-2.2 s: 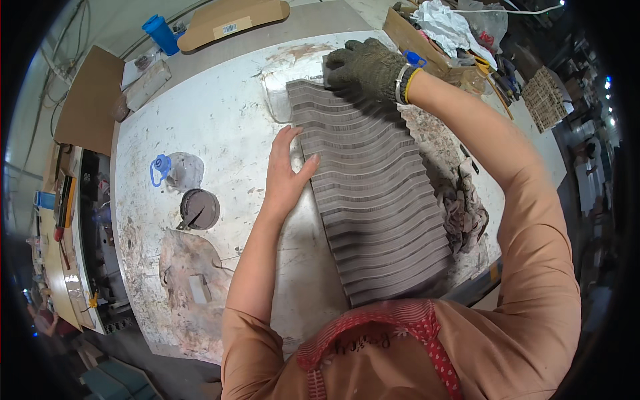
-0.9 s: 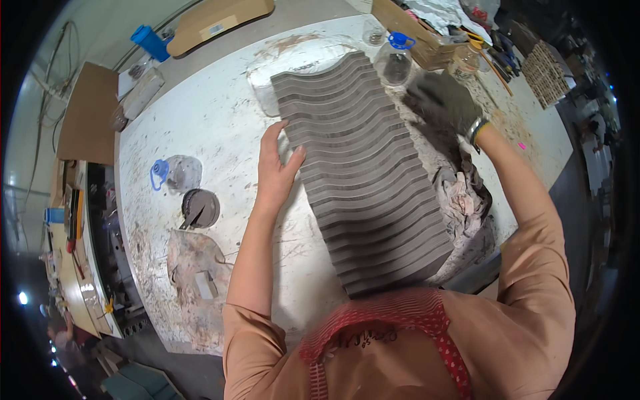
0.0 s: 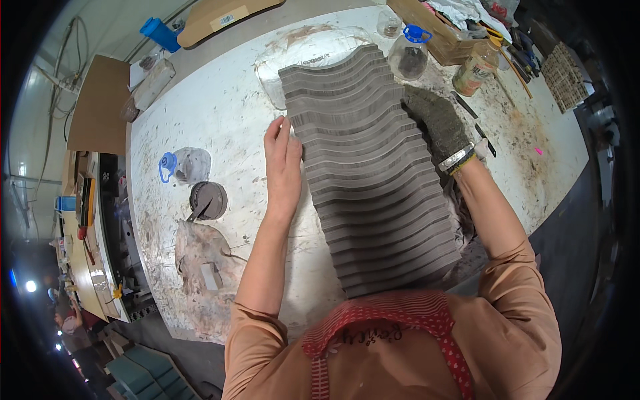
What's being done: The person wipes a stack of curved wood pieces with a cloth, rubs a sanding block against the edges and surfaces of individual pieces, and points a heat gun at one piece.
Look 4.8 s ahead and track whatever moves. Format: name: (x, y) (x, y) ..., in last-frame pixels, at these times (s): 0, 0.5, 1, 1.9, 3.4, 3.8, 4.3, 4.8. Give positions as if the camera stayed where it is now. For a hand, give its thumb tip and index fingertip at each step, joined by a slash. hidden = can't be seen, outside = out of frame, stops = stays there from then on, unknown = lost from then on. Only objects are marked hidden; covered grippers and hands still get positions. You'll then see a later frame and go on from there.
curved gray wood piece: (348, 118) (372, 36) (544, 238) (516, 306) (459, 294) (458, 293) (461, 302) (513, 311)
left hand: (296, 137)/(289, 116) (307, 79)/(249, 38) (447, 247)/(482, 276) (539, 276)/(529, 272) (327, 138)/(333, 129) (326, 137)/(342, 126) (352, 139)/(368, 129) (526, 287)/(533, 268)
right hand: (408, 99)/(400, 87) (466, 31)/outside (571, 268)/(585, 247) (533, 314)/(541, 299) (497, 308)/(503, 293) (496, 309)/(501, 294) (499, 313)/(503, 298) (531, 310)/(533, 299)

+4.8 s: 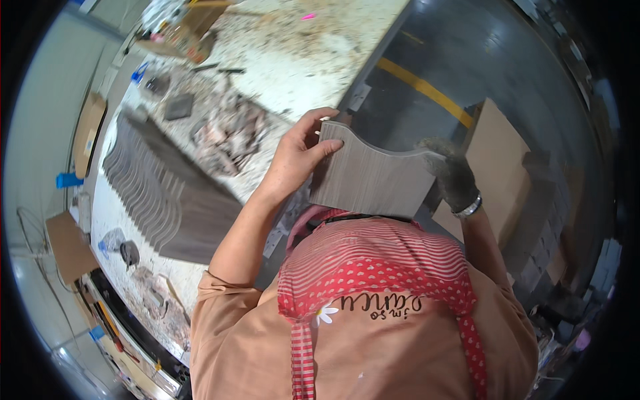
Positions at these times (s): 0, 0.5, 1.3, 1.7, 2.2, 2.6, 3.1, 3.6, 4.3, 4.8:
curved gray wood piece: (372, 178) (468, 138) (486, 50) (496, 14) outside outside outside outside outside outside
left hand: (341, 142)/(336, 115) (456, 100)/(454, 88) (482, 24)/(486, 26) outside outside outside outside outside outside outside
right hand: (424, 157)/(419, 141) (500, 133)/(495, 123) (513, 64)/(509, 64) (513, 17)/(510, 18) outside outside outside outside outside outside

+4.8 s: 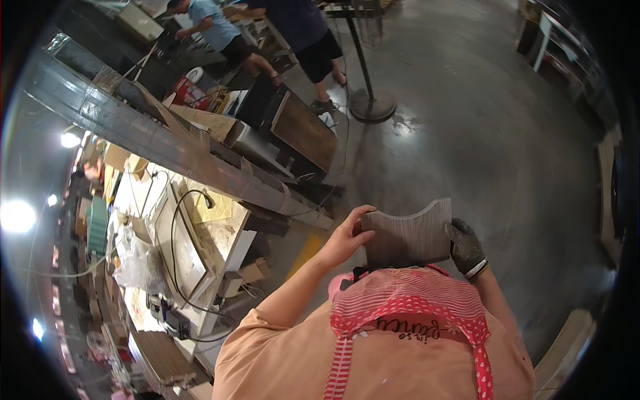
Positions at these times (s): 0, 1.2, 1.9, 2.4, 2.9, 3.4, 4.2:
curved gray wood piece: (407, 237) (294, 106) (276, 131) (301, 135) (275, 123) (240, 100) (200, 109)
blue heat gun: hidden (227, 111) (227, 111) (230, 125) (227, 109) (203, 63) (192, 49)
left hand: (371, 234)/(372, 208) (281, 121)/(267, 123) (273, 141)/(260, 147) (302, 136)/(291, 145) (276, 126)/(267, 131) (242, 106)/(229, 110) (202, 118)/(182, 126)
right hand: (444, 227)/(441, 222) (294, 87)/(300, 93) (242, 92)/(240, 92) (233, 116)/(231, 118) (241, 106)/(237, 108) (221, 63)/(213, 72) (207, 40)/(199, 57)

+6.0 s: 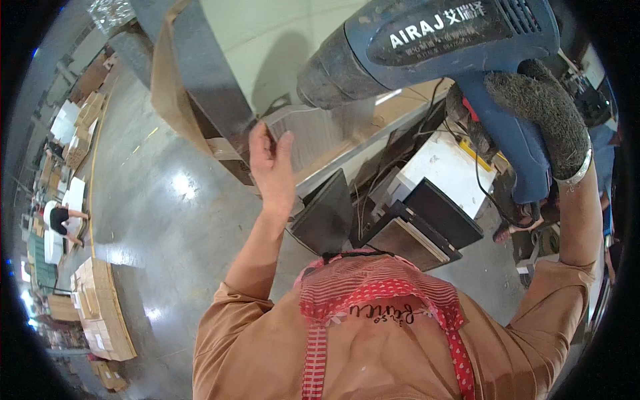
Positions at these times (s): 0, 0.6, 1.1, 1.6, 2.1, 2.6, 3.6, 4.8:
curved gray wood piece: (320, 135) (327, 123) stops
blue heat gun: (445, 55) (385, 19) (387, 20) (387, 21) (529, 90) (538, 131) (532, 164) (509, 172)
left hand: (283, 133)/(269, 115) (294, 133)/(266, 127) (294, 135)/(265, 129) (292, 134)/(262, 120) (285, 133)/(276, 107) (279, 128)/(261, 100) (285, 121)/(279, 96) (278, 120)/(264, 102)
right hand: (523, 110)/(498, 71) (496, 71)/(467, 33) (505, 77)/(478, 38) (495, 65)/(470, 25) (551, 144)/(548, 121) (550, 166)/(536, 151) (538, 192)/(521, 174) (516, 193)/(496, 178)

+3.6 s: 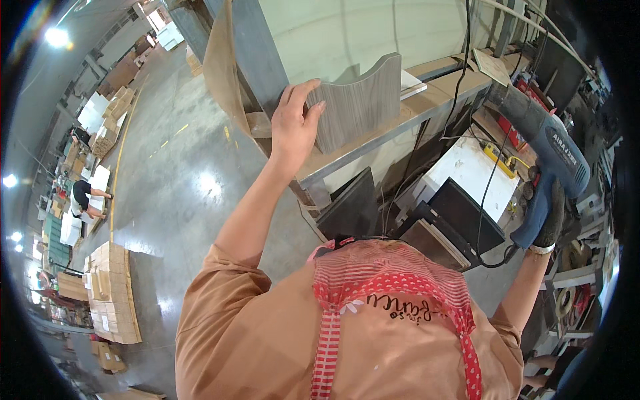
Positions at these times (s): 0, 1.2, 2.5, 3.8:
blue heat gun: (548, 152) (527, 161) (524, 144) (434, 38)
left hand: (320, 104)/(316, 81) (314, 104)/(302, 87) (316, 104)/(298, 82) (330, 117)/(276, 83)
right hand: (555, 179)/(540, 164) (535, 181)/(516, 169) (536, 173)/(515, 160) (511, 78)/(474, 72)

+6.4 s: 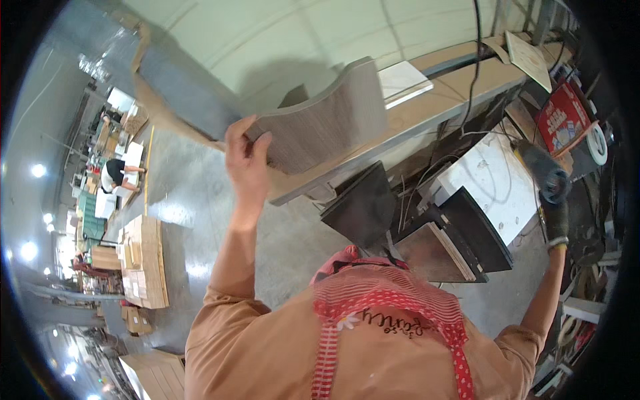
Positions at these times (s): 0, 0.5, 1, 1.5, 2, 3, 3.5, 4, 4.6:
curved gray wood piece: (323, 124) (279, 127) (308, 125) (289, 140) (192, 257) (168, 167) (166, 121) (176, 84) (195, 54)
blue heat gun: (546, 175) (494, 176) (481, 187) hidden hidden hidden hidden hidden hidden
left hand: (261, 136)/(247, 117) (220, 135)/(207, 120) (243, 145)/(227, 126) (230, 158)/(213, 141) (174, 258)/(170, 246) (157, 181)/(157, 176) (156, 128)/(158, 125) (164, 94)/(165, 92) (187, 55)/(190, 52)
right hand: (544, 183)/(547, 169) (501, 183)/(503, 174) (489, 201)/(494, 188) (443, 168)/(449, 142) (198, 243)/(204, 219) (169, 149)/(177, 143) (169, 109)/(177, 104) (177, 74)/(182, 72) (198, 47)/(208, 45)

